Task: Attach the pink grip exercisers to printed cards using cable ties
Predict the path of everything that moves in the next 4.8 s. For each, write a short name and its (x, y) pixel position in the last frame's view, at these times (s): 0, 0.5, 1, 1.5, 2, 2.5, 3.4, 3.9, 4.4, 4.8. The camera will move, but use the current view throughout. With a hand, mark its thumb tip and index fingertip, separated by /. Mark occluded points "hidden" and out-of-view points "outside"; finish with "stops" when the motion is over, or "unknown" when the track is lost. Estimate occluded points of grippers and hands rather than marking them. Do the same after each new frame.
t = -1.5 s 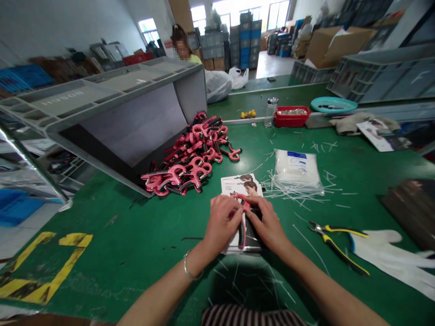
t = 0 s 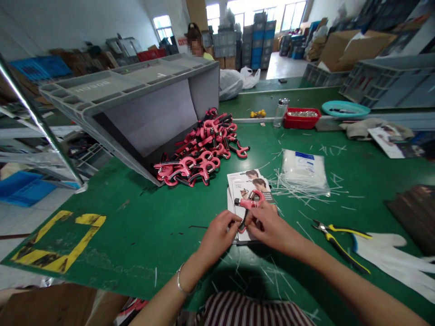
pink grip exerciser: (251, 206) (254, 206) (254, 195) (254, 196) (253, 195) (255, 196) (252, 208) (255, 209) (262, 212) (269, 216)
printed card: (249, 212) (252, 211) (252, 209) (252, 209) (251, 208) (252, 208) (254, 213) (256, 213) (264, 210) (272, 208)
yellow and black cutting pliers: (336, 236) (336, 236) (336, 236) (336, 236) (336, 236) (336, 236) (331, 228) (287, 215) (275, 213) (293, 234)
left hand: (239, 223)/(244, 225) (242, 216)/(247, 216) (248, 206)/(251, 207) (248, 206)/(250, 207) (248, 209)/(250, 211) (253, 218)/(251, 208) (251, 206)/(251, 202) (252, 208)/(249, 203) unknown
right hand: (250, 226)/(248, 230) (255, 219)/(251, 220) (252, 208)/(251, 208) (252, 208)/(253, 211) (249, 211)/(251, 212) (254, 212)/(254, 213) (336, 237)/(333, 226) (305, 215)/(282, 198) (287, 214)/(276, 209) (301, 241)/(286, 227)

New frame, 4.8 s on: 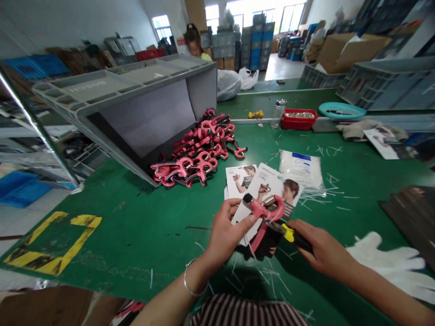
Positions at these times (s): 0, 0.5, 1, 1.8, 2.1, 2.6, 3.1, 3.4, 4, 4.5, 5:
pink grip exerciser: (264, 217) (274, 208) (250, 168) (238, 173) (240, 173) (177, 209) (124, 238) stops
printed card: (266, 209) (276, 202) (254, 167) (234, 166) (236, 166) (175, 207) (133, 236) stops
yellow and black cutting pliers: (288, 235) (298, 224) (287, 230) (267, 212) (267, 211) (291, 252) (324, 247) stops
printed card: hidden hidden (247, 193) (247, 193) (247, 193) (247, 193) (247, 193) (246, 192) (245, 194) (246, 195) (235, 214)
white cable tie: hidden hidden hidden hidden hidden hidden hidden hidden hidden (288, 178) (275, 185)
left hand: (255, 218)/(244, 205) (268, 204)/(256, 194) (250, 170)/(242, 168) (241, 183)/(231, 176) (242, 185)/(233, 179) unknown
right hand: (295, 242)/(281, 228) (302, 230)/(293, 224) (290, 242)/(280, 229) (265, 221)/(269, 195) (266, 220)/(266, 199) (294, 263)/(286, 248) (288, 185)/(288, 192) (280, 182)/(282, 189) (279, 182)/(281, 183) (291, 176)/(290, 180) (277, 185)/(277, 188)

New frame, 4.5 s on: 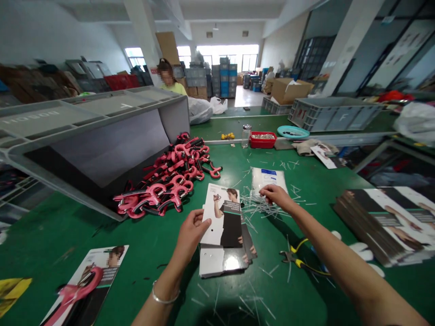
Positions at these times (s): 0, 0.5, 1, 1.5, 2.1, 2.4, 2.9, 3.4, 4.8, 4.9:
printed card: (222, 216) (211, 240) (194, 240) (187, 240) (199, 238) (193, 235) (189, 235) (187, 237) (188, 235) (192, 233)
white cable tie: (258, 194) (246, 204) (233, 212) (207, 219) (223, 211) (206, 212) (201, 223) (199, 226) (198, 230) (201, 230)
left hand: (212, 219)/(207, 212) (198, 240)/(195, 229) (177, 247)/(175, 234) (172, 250)/(171, 235) (187, 242)/(184, 229) (178, 239)/(177, 227) unknown
right hand: (261, 191)/(261, 195) (248, 203)/(248, 206) (228, 207)/(231, 209) (208, 214)/(205, 217) (223, 208)/(217, 208) (205, 212)/(203, 212) (201, 227)/(195, 225) (200, 226)/(193, 228) (198, 235)/(195, 232) (198, 235)/(197, 233)

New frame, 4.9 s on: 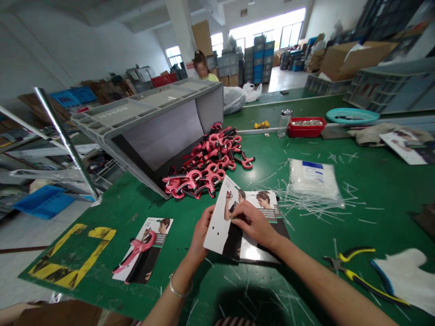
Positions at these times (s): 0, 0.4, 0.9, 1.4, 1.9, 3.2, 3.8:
printed card: (226, 218) (229, 221) (250, 221) (255, 236) (253, 233) (249, 232) (252, 235)
white cable tie: (235, 216) (242, 212) (259, 214) (268, 236) hidden hidden hidden
white cable tie: hidden hidden (278, 189) (288, 187) (265, 201) (243, 205) (247, 212)
left hand: (218, 217)/(218, 207) (223, 223)/(222, 211) (236, 225)/(236, 219) (231, 217)/(233, 214) (240, 213)/(243, 209) (230, 224)/(236, 220) (238, 226)/(245, 221)
right hand: (232, 221)/(231, 219) (253, 213)/(251, 213) (277, 190)/(279, 192) (287, 185)/(288, 191) (262, 204)/(261, 203) (238, 207)/(235, 207) (242, 214)/(240, 213)

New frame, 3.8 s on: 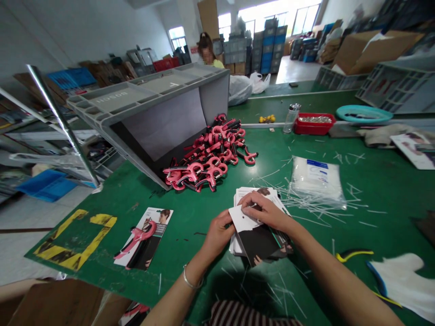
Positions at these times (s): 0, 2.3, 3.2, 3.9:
white cable tie: (250, 209) (252, 244) hidden hidden
left hand: (241, 222)/(248, 217) (232, 238)/(233, 227) (242, 220)/(248, 217) (259, 211)/(262, 209)
right hand: (245, 210)/(243, 209) (255, 156)/(254, 157) (267, 237)/(259, 224) (262, 225)/(261, 226)

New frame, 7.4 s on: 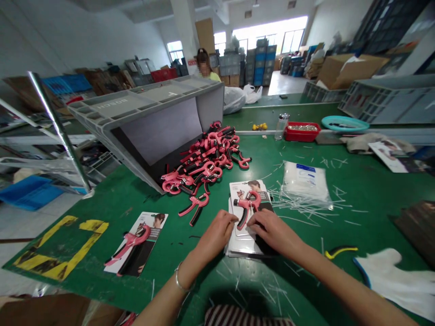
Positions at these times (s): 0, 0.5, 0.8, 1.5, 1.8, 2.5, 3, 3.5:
yellow and black cutting pliers: (338, 260) (338, 260) (338, 260) (338, 260) (338, 260) (337, 265) (302, 228) (276, 221)
printed card: (249, 210) (249, 209) (248, 208) (248, 208) (248, 209) (238, 214) (254, 219) (252, 219)
pink grip exerciser: (248, 206) (248, 205) (248, 205) (248, 203) (248, 203) (236, 210) (252, 214) (250, 213)
left hand: (236, 223)/(241, 223) (244, 216)/(245, 215) (241, 216)/(241, 215) (241, 216)/(245, 214) (244, 222)/(244, 214) (227, 209)/(226, 206) (250, 217)/(246, 210) (247, 217)/(244, 209)
right hand: (251, 222)/(247, 225) (248, 215)/(247, 214) (247, 218)/(251, 222) (245, 218)/(244, 219) (248, 220)/(246, 220) (359, 291)/(335, 243) (307, 242)/(298, 230) (288, 231)/(274, 208)

